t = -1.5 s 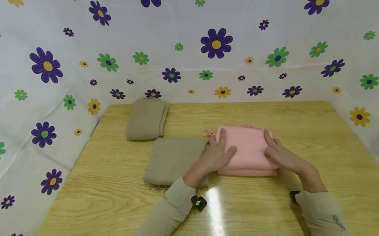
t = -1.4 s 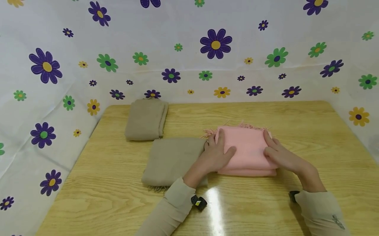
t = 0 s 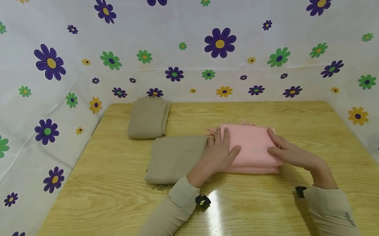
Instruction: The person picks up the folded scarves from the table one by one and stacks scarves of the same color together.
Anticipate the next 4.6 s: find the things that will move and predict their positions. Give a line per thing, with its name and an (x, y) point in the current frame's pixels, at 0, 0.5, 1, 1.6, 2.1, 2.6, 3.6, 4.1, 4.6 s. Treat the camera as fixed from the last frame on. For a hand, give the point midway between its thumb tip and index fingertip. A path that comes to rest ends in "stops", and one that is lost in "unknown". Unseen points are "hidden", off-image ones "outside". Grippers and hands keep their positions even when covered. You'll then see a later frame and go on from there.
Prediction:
left hand: (225, 135) (221, 132) (194, 124) (167, 118) (148, 117) (139, 119) (142, 121) stops

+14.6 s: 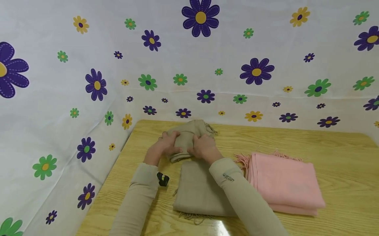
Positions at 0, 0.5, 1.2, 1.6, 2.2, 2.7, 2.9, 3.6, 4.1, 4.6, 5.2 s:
folded beige scarf: (187, 138) (188, 139) (190, 139) (190, 139) (190, 140) (190, 140) (190, 140) (192, 140) (194, 140) (197, 140) (198, 139)
left hand: (175, 139) (176, 139) (176, 138) (176, 139) (176, 138) (174, 133) (174, 133) (180, 133) (182, 131) (185, 130) (186, 128)
right hand: (186, 142) (187, 142) (187, 143) (187, 144) (190, 140) (192, 132) (191, 132) (195, 132) (195, 134) (197, 135) (199, 134)

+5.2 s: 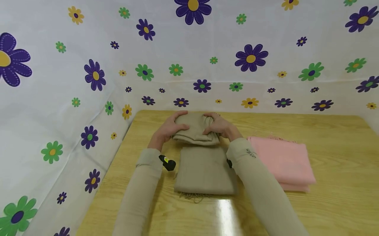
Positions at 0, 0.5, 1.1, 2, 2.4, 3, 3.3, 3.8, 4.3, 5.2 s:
folded beige scarf: (196, 128) (197, 128) (197, 129) (199, 134) (201, 138) (204, 144) (205, 149) (205, 152) (206, 154) (207, 157)
left hand: (183, 119) (184, 118) (184, 119) (185, 122) (186, 125) (187, 129) (188, 134) (189, 137) (188, 139) (188, 141)
right hand: (197, 123) (198, 123) (199, 124) (201, 128) (203, 132) (206, 136) (208, 142) (209, 145) (211, 147) (213, 148)

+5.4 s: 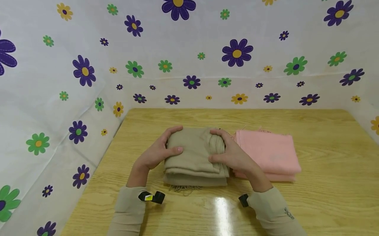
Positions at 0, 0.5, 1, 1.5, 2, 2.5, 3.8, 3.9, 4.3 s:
folded beige scarf: (196, 151) (196, 155) (196, 156) (196, 158) (194, 159) (194, 159) (196, 149) stops
folded beige scarf: (197, 180) (197, 180) (197, 180) (197, 180) (192, 183) (193, 181) (193, 172) stops
left hand: (177, 136) (178, 139) (179, 141) (178, 142) (178, 145) (178, 144) (178, 135) stops
right hand: (202, 142) (201, 146) (201, 147) (200, 149) (200, 152) (200, 150) (204, 142) (205, 141) (208, 139)

